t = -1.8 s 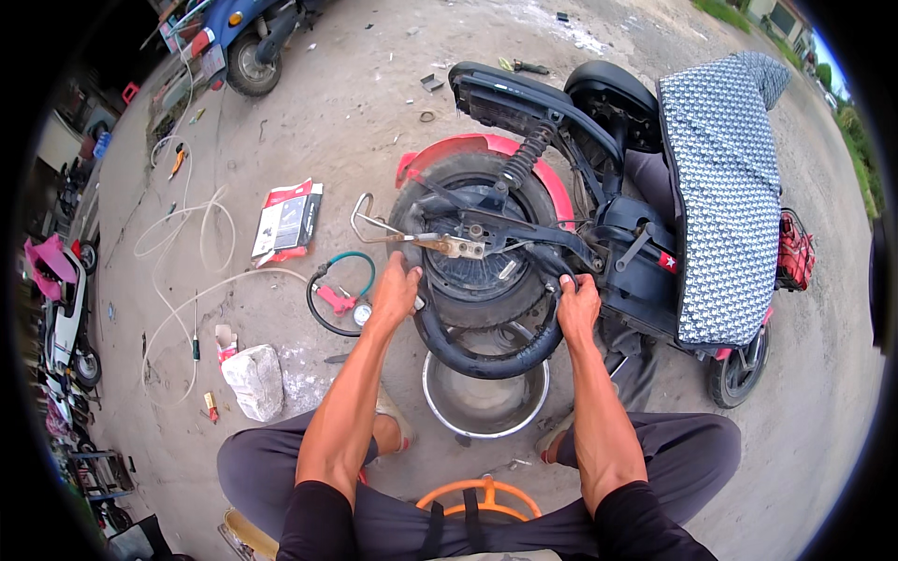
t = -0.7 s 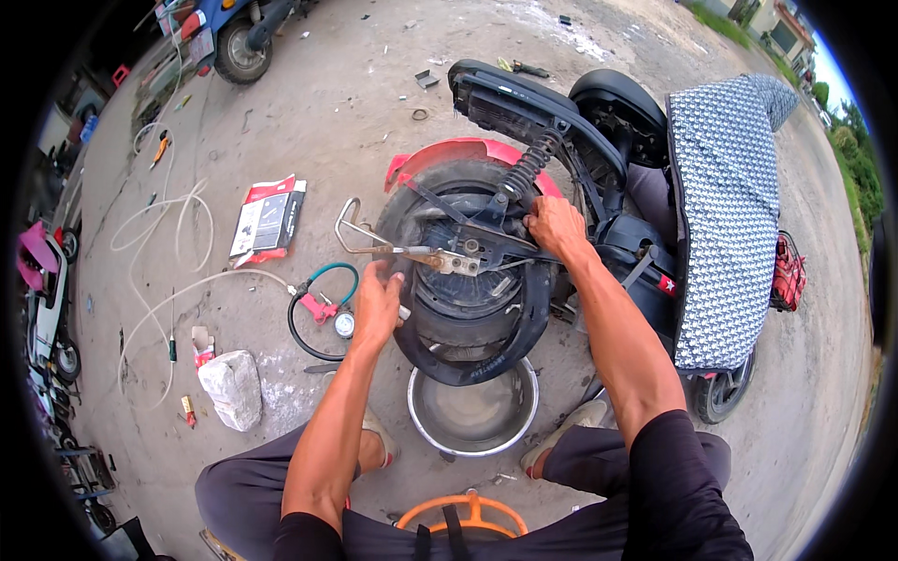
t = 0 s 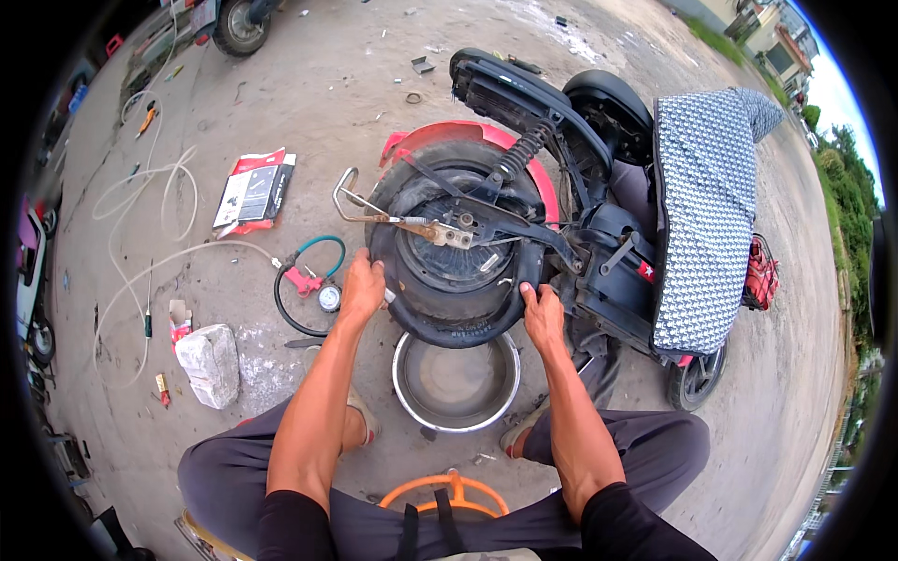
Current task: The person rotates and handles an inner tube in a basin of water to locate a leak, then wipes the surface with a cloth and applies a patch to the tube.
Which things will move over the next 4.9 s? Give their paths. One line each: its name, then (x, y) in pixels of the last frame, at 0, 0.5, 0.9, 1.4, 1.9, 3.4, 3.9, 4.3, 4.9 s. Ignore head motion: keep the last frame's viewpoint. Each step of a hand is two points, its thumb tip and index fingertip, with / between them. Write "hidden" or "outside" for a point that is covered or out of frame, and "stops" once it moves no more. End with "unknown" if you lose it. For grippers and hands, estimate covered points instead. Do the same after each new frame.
black rubber inner tube: (453, 337) (455, 343) (446, 349) (430, 339) (469, 353) (453, 341) (445, 338) (424, 351) (422, 311)
left hand: (380, 263)/(373, 263) (410, 250)/(399, 247) (375, 268)/(365, 263) (361, 274)/(356, 271) (387, 250)/(377, 233) (384, 267)/(375, 272) (400, 282)/(371, 270) (377, 307)/(364, 304) (345, 274)/(341, 273)
right hand: (527, 283)/(538, 290) (514, 300)/(516, 312) (504, 312)/(509, 324) (507, 257)/(534, 236) (533, 324)/(539, 310) (535, 194)/(546, 189) (533, 272)/(548, 273) (474, 330)/(473, 334) (486, 274)/(494, 271)

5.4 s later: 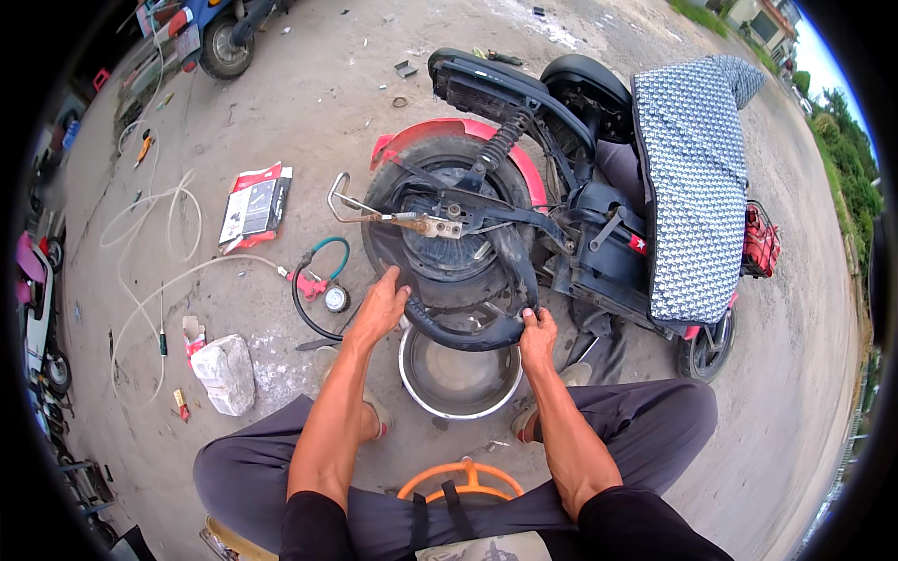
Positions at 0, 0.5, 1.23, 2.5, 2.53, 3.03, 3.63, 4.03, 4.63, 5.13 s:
black rubber inner tube: (471, 341) (448, 344) (450, 333) (443, 350) (445, 350) (453, 353) (460, 352) (465, 353) (488, 350) (482, 347)
red tire inflator with gauge and hose: (313, 286) (313, 286) (313, 286) (325, 298) (327, 298) (342, 306) (337, 297) (342, 296) (309, 313) (311, 301)
left hand: (407, 291)/(399, 283) (392, 300)/(377, 270) (387, 283)/(374, 256) (410, 380)/(400, 369) (411, 381)/(403, 370) (452, 379)/(463, 347) (454, 319)/(444, 309) (466, 328)/(458, 317) (464, 353)/(473, 325) (440, 329)/(438, 314)
right hand: (524, 310)/(522, 311) (533, 222)/(534, 219) (518, 186)/(522, 187) (469, 346)/(469, 344) (469, 347)/(468, 344) (463, 346)/(463, 347) (472, 332)/(465, 327) (479, 331)/(468, 326) (489, 329)/(485, 322) (492, 331)/(491, 322)

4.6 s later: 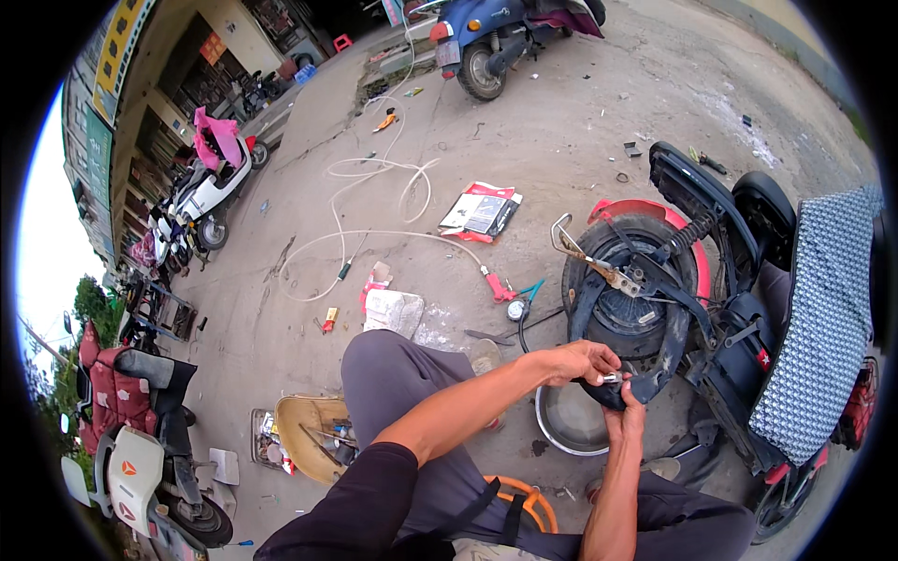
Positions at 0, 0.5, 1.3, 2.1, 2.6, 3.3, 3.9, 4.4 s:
black rubber inner tube: (617, 397) (612, 399) (607, 419) (603, 417) (602, 415) (594, 414) (595, 401) (593, 398)
red tire inflator with gauge and hose: (505, 296) (509, 289) (505, 299) (482, 313) (475, 311) (479, 305) stops
left hand: (600, 385)/(617, 368) (592, 359)/(596, 348) (512, 291)/(479, 293) (493, 298)/(463, 298) (480, 295)/(459, 299) (512, 356)/(509, 341) (585, 366)/(575, 338) (573, 373)/(566, 347)
right hand: (626, 383)/(626, 377) (627, 388)/(629, 382) (622, 417)/(626, 411) (623, 415)/(628, 409) (623, 413)/(639, 413) (630, 406)/(673, 404) (628, 408)/(662, 404) (623, 410)/(657, 407)

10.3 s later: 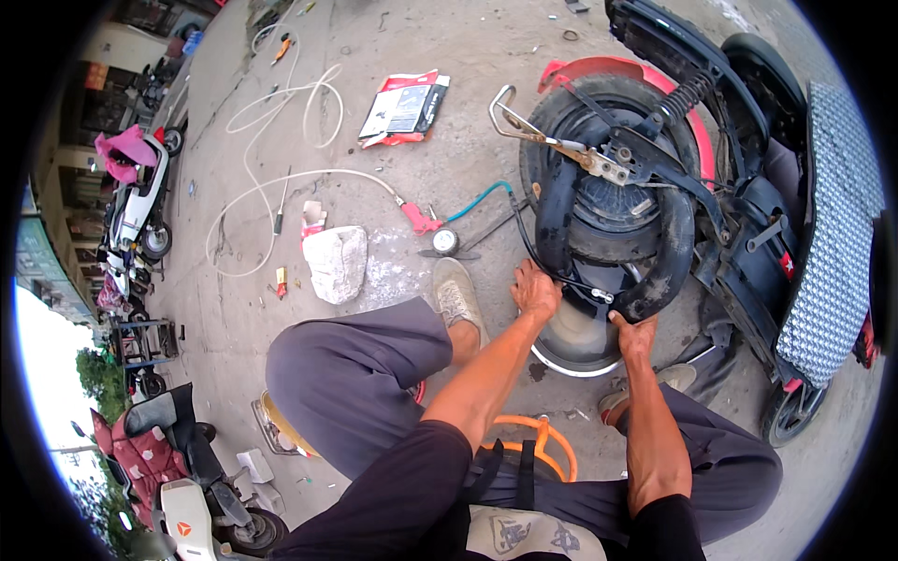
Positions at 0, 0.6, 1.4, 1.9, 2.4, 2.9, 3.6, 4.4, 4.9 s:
black rubber inner tube: (586, 300) (649, 308) (612, 325) (584, 346) (595, 323) (599, 317) stops
left hand: (558, 287)/(536, 264) (585, 281)/(553, 257) (579, 333)/(596, 297) (542, 350)/(557, 314) (553, 338)/(565, 323) (567, 323)/(572, 320) (569, 320)/(584, 314) stops
right hand: (611, 314)/(634, 298) (677, 263)/(700, 258) (662, 253)/(699, 235) (630, 290)/(669, 275) (624, 307)/(664, 280) (620, 300)/(648, 278) (616, 298)/(633, 290) stops

